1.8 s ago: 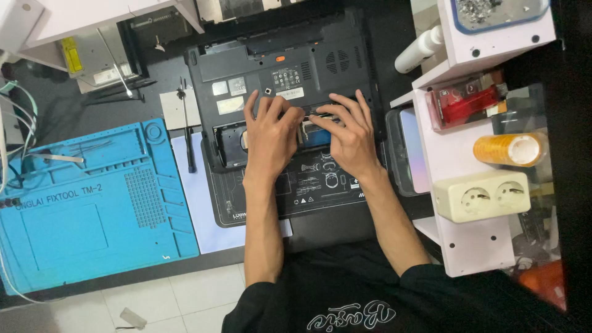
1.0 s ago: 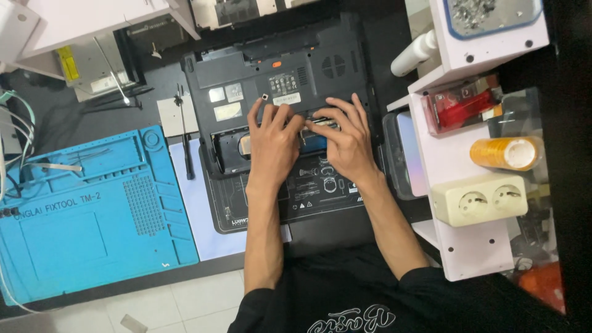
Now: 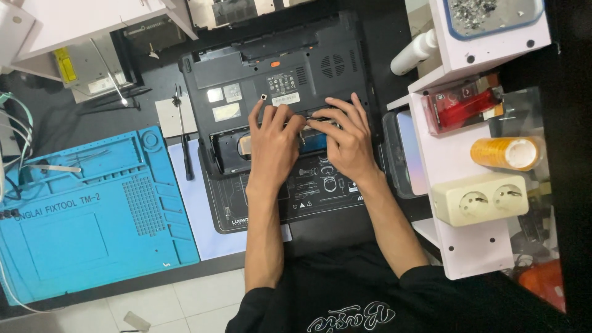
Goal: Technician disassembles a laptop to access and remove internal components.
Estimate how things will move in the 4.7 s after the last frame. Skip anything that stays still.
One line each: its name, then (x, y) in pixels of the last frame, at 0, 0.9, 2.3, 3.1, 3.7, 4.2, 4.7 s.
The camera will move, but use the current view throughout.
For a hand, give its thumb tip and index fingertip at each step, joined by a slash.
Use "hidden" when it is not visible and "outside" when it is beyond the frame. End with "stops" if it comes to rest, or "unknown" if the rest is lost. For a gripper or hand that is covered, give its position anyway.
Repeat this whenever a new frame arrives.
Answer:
thin white wire: (308, 120) (305, 122) hidden (305, 124) (306, 125) (289, 126) (289, 125)
left hand: (290, 135)/(301, 122) (296, 122)/(299, 121) (306, 129)/(304, 124) (294, 121)/(297, 115) (295, 127)/(295, 121) (265, 132)/(269, 128) (275, 129)/(270, 128)

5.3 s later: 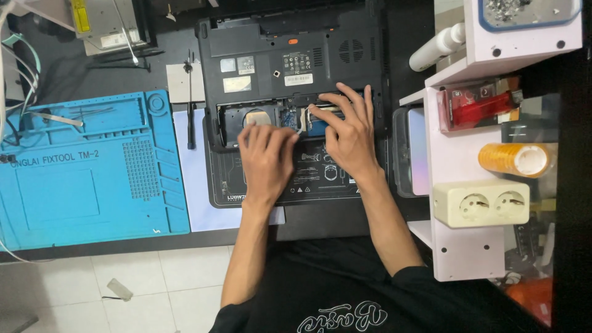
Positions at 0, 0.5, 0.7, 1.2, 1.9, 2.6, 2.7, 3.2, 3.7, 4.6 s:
thin white wire: (303, 117) (297, 105) (298, 108) (299, 108) (290, 106) (294, 109) (294, 110) (294, 112) (291, 114) (291, 116)
left hand: (293, 136)/(291, 134) (287, 103)/(286, 98) (290, 104)/(290, 99) (286, 117)/(294, 112) (278, 113)/(279, 107) (280, 110)/(289, 103) (279, 112)/(289, 104) (281, 123)/(286, 116) (279, 134)/(285, 123) (279, 135)/(281, 128)
right hand: (335, 124)/(312, 108) (327, 124)/(305, 109) (322, 129)/(300, 111) (320, 134)/(302, 108) (326, 130)/(297, 106) (330, 131)/(302, 109) (332, 131)/(304, 111) (331, 132)/(303, 109) (322, 137)/(297, 113) (319, 137)/(296, 119)

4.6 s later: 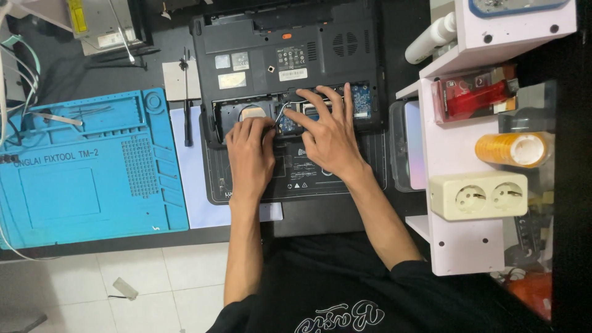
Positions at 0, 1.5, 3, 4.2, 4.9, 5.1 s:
left hand: (270, 131)/(271, 124) (269, 129)/(270, 123) (284, 152)/(281, 133) (289, 156)/(279, 132) stops
right hand: (311, 132)/(287, 114) (308, 132)/(284, 116) (306, 131)/(283, 120) (303, 131)/(283, 113) (287, 115)/(286, 110) (289, 116)/(290, 114)

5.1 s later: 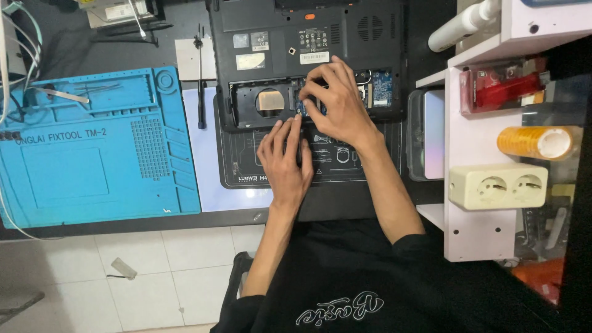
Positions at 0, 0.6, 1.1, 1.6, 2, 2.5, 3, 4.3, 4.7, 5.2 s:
left hand: (304, 143)/(297, 119) (312, 140)/(301, 117) (312, 142)/(301, 117) (312, 142)/(305, 115) (312, 143)/(304, 117) (311, 146)/(299, 121) (304, 144)/(294, 122) outside outside (241, 15)/outside
right hand: (306, 102)/(307, 99) (306, 105)/(305, 101) (318, 128)/(313, 119) (317, 126)/(311, 117) (317, 125)/(308, 109) (318, 128)/(307, 115) (320, 128)/(308, 116) (336, 116)/(329, 108) (340, 110)/(333, 104) (397, 68)/(433, 29)

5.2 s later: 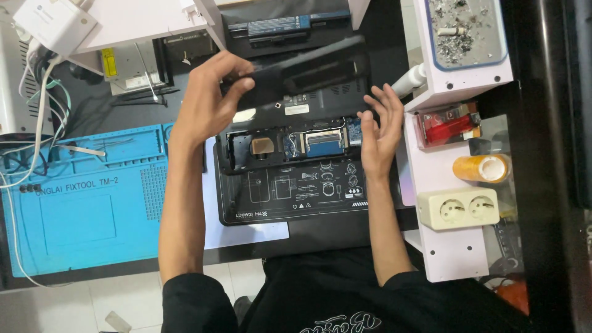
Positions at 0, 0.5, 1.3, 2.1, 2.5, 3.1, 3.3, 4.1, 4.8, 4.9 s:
black laptop access panel: (298, 74) (301, 138) (299, 142) (290, 93) (287, 123) (295, 144) stops
left hand: (250, 82)/(248, 69) (282, 127)/(283, 118) (281, 165)/(267, 123) (264, 139)/(264, 139) (214, 127)/(178, 113) (247, 129)/(246, 129) (248, 132)/(246, 131) (250, 135)/(248, 130) (259, 150)/(249, 127) (264, 150)/(249, 126)
right hand: (363, 113)/(386, 86) (351, 121)/(356, 106) (350, 127)/(355, 115) (307, 151)/(304, 128) (325, 128)/(316, 114) (325, 127)/(330, 123) (327, 126)/(333, 120) (330, 132)/(329, 117) (330, 144)/(332, 117) (331, 144)/(333, 116)

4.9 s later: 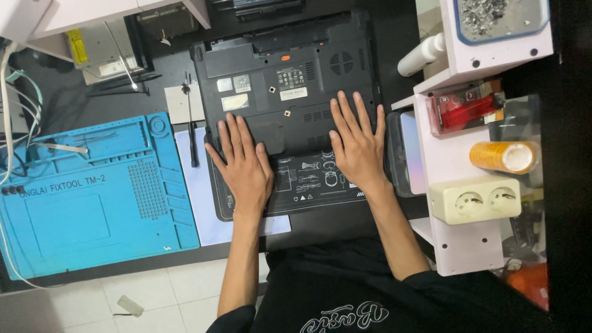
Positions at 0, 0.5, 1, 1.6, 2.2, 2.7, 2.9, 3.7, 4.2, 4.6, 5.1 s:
black laptop battery with blue label: (272, 5) (272, 5) (272, 5) (272, 5) outside outside outside outside (277, 17) (277, 12) (271, 7)
left hand: (258, 143)/(238, 117) (311, 136)/(298, 104) (309, 128)/(301, 97) (272, 103)/(253, 71) (242, 3)/outside (244, 15)/outside (246, 15)/outside (249, 26)/outside (248, 37)/(227, 24) (247, 24)/(231, 14) (236, 22)/(225, 11)
right hand: (333, 132)/(334, 101) (333, 133)/(335, 102) (333, 132)/(345, 96) (308, 122)/(320, 81) outside outside (297, 2)/outside (306, 14)/outside (308, 22)/outside (313, 10)/outside (306, 13)/outside

